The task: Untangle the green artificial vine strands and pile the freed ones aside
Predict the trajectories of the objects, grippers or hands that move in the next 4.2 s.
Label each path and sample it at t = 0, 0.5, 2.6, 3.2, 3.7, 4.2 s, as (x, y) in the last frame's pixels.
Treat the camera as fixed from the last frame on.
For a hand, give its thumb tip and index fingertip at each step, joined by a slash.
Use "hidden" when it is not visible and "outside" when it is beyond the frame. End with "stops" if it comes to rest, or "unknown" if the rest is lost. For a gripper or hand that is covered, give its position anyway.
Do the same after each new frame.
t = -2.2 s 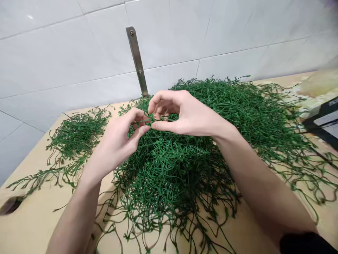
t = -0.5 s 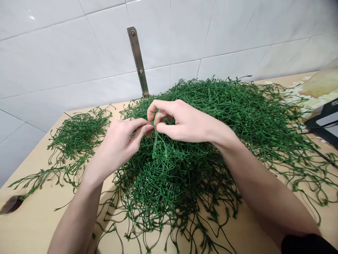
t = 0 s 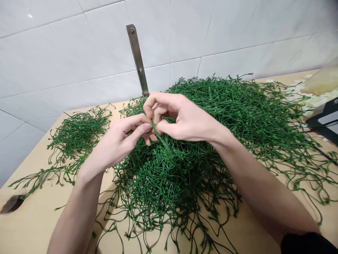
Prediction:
green artificial vine strand: (157, 134) (150, 129) hidden hidden (58, 146) (38, 106)
right hand: (163, 125)/(152, 121) (150, 131)/(153, 121) unknown

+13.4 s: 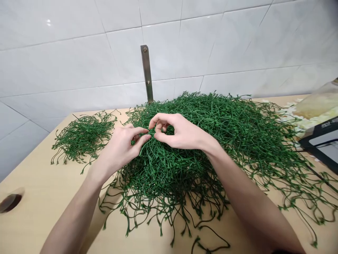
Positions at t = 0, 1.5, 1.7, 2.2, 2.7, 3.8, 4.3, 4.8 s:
green artificial vine strand: (152, 133) (153, 131) (152, 132) (149, 131) (150, 131) (153, 133) (149, 128) (148, 125)
left hand: (151, 137)/(151, 134) (142, 138)/(151, 138) (140, 137)/(149, 137) (146, 135)/(144, 140) (147, 133)/(147, 128) (146, 135)/(149, 132) (144, 131)/(146, 123) (141, 125)/(142, 123)
right hand: (158, 135)/(151, 132) (159, 139)/(147, 135) (166, 133)/(148, 129) (154, 135)/(147, 123) (154, 135)/(153, 137) (158, 136)/(153, 131) (162, 131)/(153, 124) (158, 128)/(151, 116)

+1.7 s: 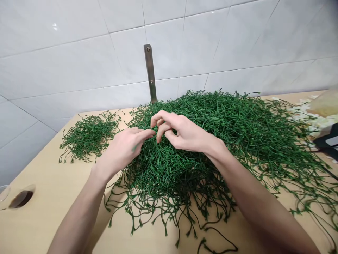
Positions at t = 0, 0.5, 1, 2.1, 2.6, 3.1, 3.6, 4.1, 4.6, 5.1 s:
green artificial vine strand: (155, 132) (153, 131) (153, 131) (156, 133) (153, 128) (151, 125) (154, 122) (151, 128) (155, 131) (153, 132)
left hand: (143, 137)/(152, 137) (149, 135)/(147, 140) (151, 133)/(150, 128) (149, 136)/(152, 132) (148, 131)/(149, 123) (145, 126)/(145, 123) (141, 125)/(140, 118) (146, 130)/(148, 129) (151, 133)/(154, 131) (145, 136)/(154, 134)
right hand: (170, 133)/(151, 129) (158, 135)/(150, 123) (158, 135)/(157, 137) (162, 136)/(156, 131) (166, 131)/(157, 124) (161, 128)/(155, 116) (174, 106)/(169, 106) (159, 129)/(147, 127) (163, 130)/(154, 124) (162, 133)/(150, 133)

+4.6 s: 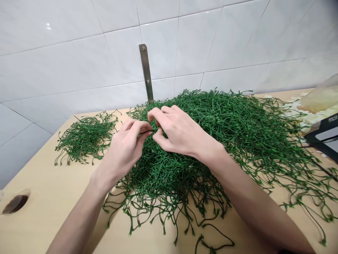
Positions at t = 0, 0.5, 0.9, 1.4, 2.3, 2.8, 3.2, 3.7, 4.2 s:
green artificial vine strand: (151, 131) (149, 131) (150, 132) (147, 128) (149, 127) (151, 129) (156, 136) (152, 133) (151, 131)
left hand: (147, 133)/(149, 131) (142, 136)/(150, 134) (139, 133)/(149, 131) (144, 132)/(146, 129) (143, 131)/(144, 129) (143, 130)/(149, 130) (146, 132)/(150, 130) (147, 133)/(151, 132) (140, 132)/(149, 134)
right hand: (159, 130)/(150, 124) (158, 132)/(146, 133) (165, 127)/(149, 130) (153, 130)/(147, 125) (159, 122)/(154, 117) (155, 131)/(149, 122) (158, 130)/(150, 124) (156, 131)/(152, 128) (159, 132)/(151, 131)

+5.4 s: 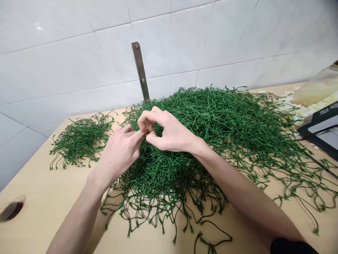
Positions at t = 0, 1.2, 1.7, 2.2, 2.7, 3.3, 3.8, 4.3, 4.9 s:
green artificial vine strand: (146, 132) (145, 128) (143, 125) (140, 123) (143, 127) (140, 124) (144, 127) (141, 125) (142, 123)
left hand: (138, 137)/(146, 138) (128, 126)/(134, 120) (127, 125)/(133, 120) (120, 124)/(129, 119) (127, 128)/(135, 122) (121, 126)/(130, 121) (127, 128)/(136, 123) (121, 125)/(131, 122) (121, 125)/(129, 121)
right hand: (154, 135)/(146, 134) (160, 121)/(154, 113) (158, 124)/(150, 117) (157, 119)/(152, 113) (163, 125)/(155, 122) (161, 123)/(154, 118) (163, 128)/(160, 121) (163, 130)/(152, 119) (158, 126)/(157, 113)

